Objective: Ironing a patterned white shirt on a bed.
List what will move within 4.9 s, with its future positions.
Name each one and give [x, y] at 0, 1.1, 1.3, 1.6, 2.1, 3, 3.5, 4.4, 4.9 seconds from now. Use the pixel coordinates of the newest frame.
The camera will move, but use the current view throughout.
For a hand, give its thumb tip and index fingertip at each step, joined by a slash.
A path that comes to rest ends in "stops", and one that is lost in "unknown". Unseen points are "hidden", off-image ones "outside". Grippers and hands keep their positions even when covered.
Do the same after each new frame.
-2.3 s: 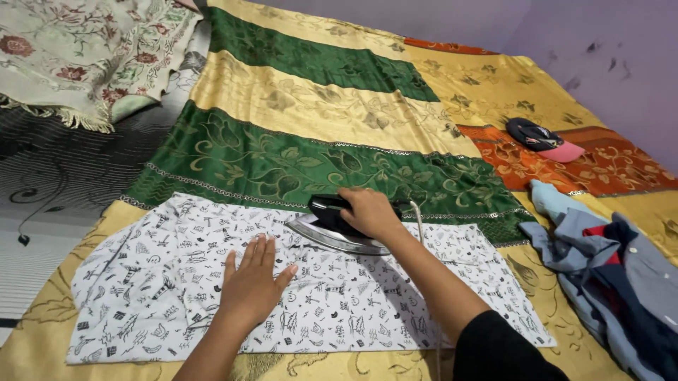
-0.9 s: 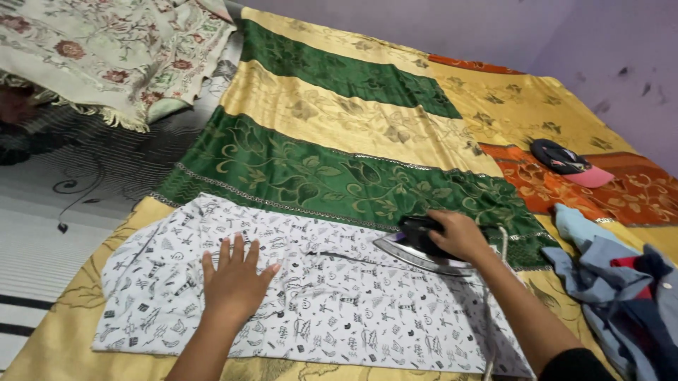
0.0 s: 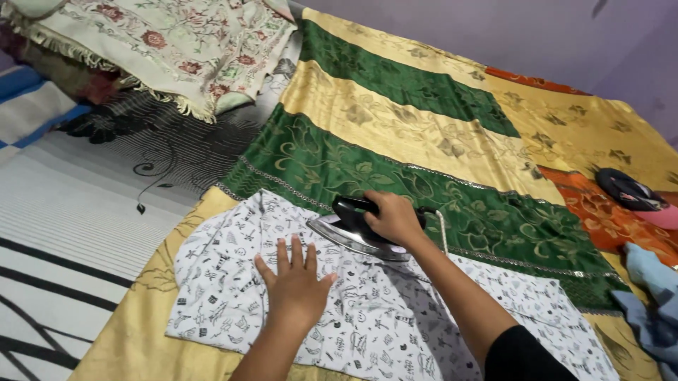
black clothes iron: [363, 231] [305, 215] [306, 216] [342, 222] [421, 248] [331, 263] [319, 258] [306, 267] [348, 330]
left hand: [333, 274]/[309, 244] [269, 257]/[273, 251] [270, 256]/[270, 248] [266, 253]/[270, 244] [263, 262]/[267, 245] [283, 290]/[265, 264] [261, 258]/[254, 255] [250, 249]/[247, 254] [238, 242]/[237, 247]
right hand: [368, 216]/[365, 195] [305, 196]/[308, 182] [306, 196]/[309, 182] [343, 206]/[345, 192] [416, 229]/[416, 206] [325, 224]/[334, 224] [302, 224]/[314, 230] [294, 236]/[305, 232] [338, 306]/[343, 296]

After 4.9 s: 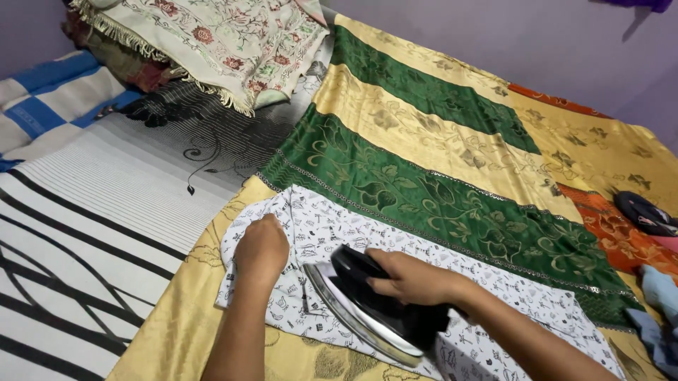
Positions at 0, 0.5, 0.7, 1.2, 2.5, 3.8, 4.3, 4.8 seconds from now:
black clothes iron: [376, 307] [377, 308] [370, 309] [441, 333] [471, 331] [492, 339] stops
white patterned shirt: [397, 280] [397, 280] [397, 280] [397, 280] [397, 280] [412, 306] [421, 313] [421, 310]
left hand: [275, 222]/[273, 228] [298, 248]/[288, 245] [298, 247]/[288, 246] [326, 232]/[311, 209] [392, 302]/[387, 282] [341, 288]/[337, 279] [318, 298]/[325, 277] [329, 297]/[309, 274]
right hand: [368, 285]/[373, 277] [387, 299]/[376, 282] [376, 302]/[370, 287] [443, 314]/[430, 289] [464, 301]/[462, 281] [380, 283]/[390, 261] [393, 294]/[383, 278] [386, 319]/[375, 287]

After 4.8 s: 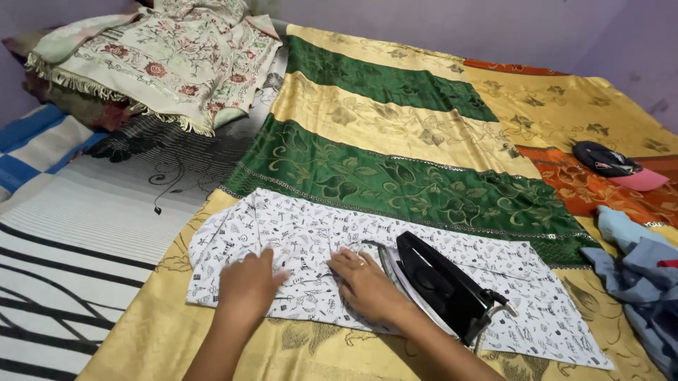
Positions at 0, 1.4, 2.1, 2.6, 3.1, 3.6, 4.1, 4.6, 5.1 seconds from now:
black clothes iron: [441, 288] [528, 307] [623, 334] [643, 353] stops
white patterned shirt: [373, 275] [373, 275] [373, 275] [373, 275] [373, 275] [357, 271] [314, 268] [310, 268] [309, 264]
left hand: [286, 274]/[267, 259] [288, 281]/[271, 282] [354, 295]/[348, 265] [481, 291]/[460, 250] [503, 292]/[475, 259] [493, 276]/[472, 252] [397, 221]/[416, 227] [370, 235]/[392, 240] [371, 232]/[379, 237]
right hand: [344, 286]/[332, 261] [537, 292]/[537, 274] [650, 308]/[661, 309] [538, 281]/[556, 283] [525, 286]/[546, 293] [520, 261]/[513, 255] [397, 252]/[408, 236] [409, 258]/[416, 238] [394, 275]/[404, 250]

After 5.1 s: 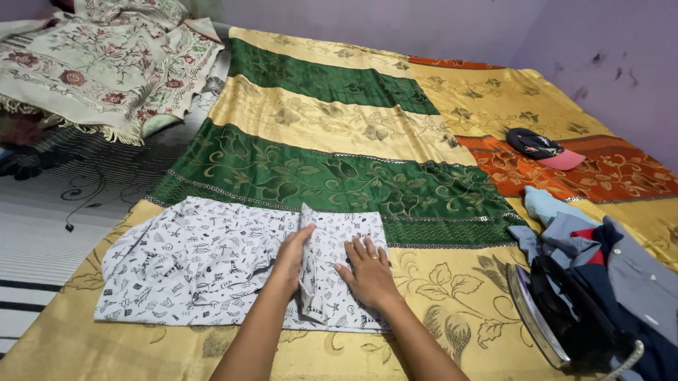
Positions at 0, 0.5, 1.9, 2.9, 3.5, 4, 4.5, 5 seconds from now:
left hand: [312, 226]/[322, 231] [325, 256]/[310, 228] [313, 245]/[293, 238] [316, 235]/[305, 229] [323, 237]/[315, 230] [310, 226]/[314, 226] [284, 231]/[273, 226] [276, 297]/[267, 283]
right hand: [337, 266]/[347, 241] [334, 271]/[341, 246] [342, 268]/[353, 241] [340, 270]/[352, 243] [340, 273]/[351, 245] [341, 272]/[352, 246] [331, 278]/[340, 249] [321, 284]/[330, 249]

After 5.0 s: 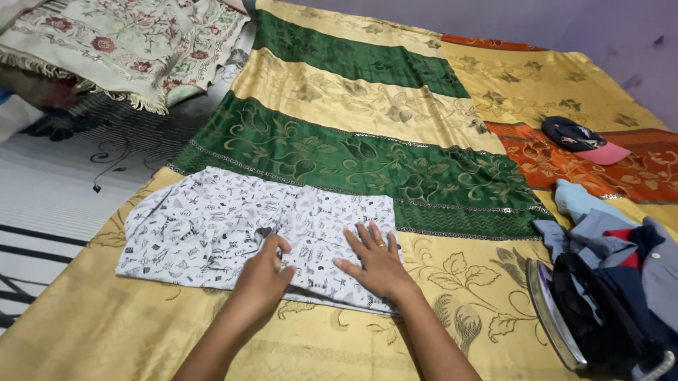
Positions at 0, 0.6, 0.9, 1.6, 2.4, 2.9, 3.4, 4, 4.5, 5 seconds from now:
black clothes iron: [586, 314] [586, 314] [586, 314] [586, 314] [586, 314] [586, 314] [576, 309] [456, 268] [405, 245] [395, 228]
left hand: [292, 272]/[285, 258] [284, 286]/[286, 276] [336, 269]/[322, 241] [335, 221]/[314, 201] [337, 256]/[318, 226] stops
right hand: [337, 264]/[348, 231] [340, 266]/[359, 231] [356, 244]/[371, 214] [360, 228]/[381, 208] [367, 284]/[386, 248] [426, 328]/[427, 296] [567, 276]/[587, 278] [452, 234]/[457, 238] [399, 216]/[409, 220] [390, 200]/[397, 205]

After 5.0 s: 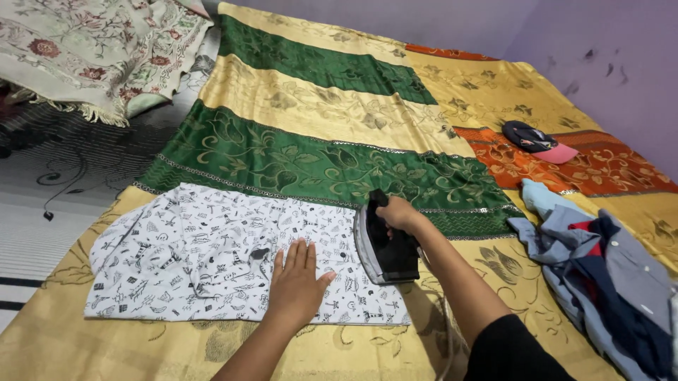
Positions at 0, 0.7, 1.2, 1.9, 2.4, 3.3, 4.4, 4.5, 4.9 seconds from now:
black clothes iron: [387, 241] [400, 269] [385, 237] [396, 266] [401, 279] [381, 241] [375, 242] [371, 236] [370, 233]
right hand: [378, 212]/[384, 216] [388, 236]/[394, 240] [374, 209]/[380, 212] [384, 231]/[390, 237] [387, 245]/[393, 245] [373, 210]/[380, 221] [361, 216]/[365, 216] [357, 210]/[365, 210] [358, 206]/[365, 210]

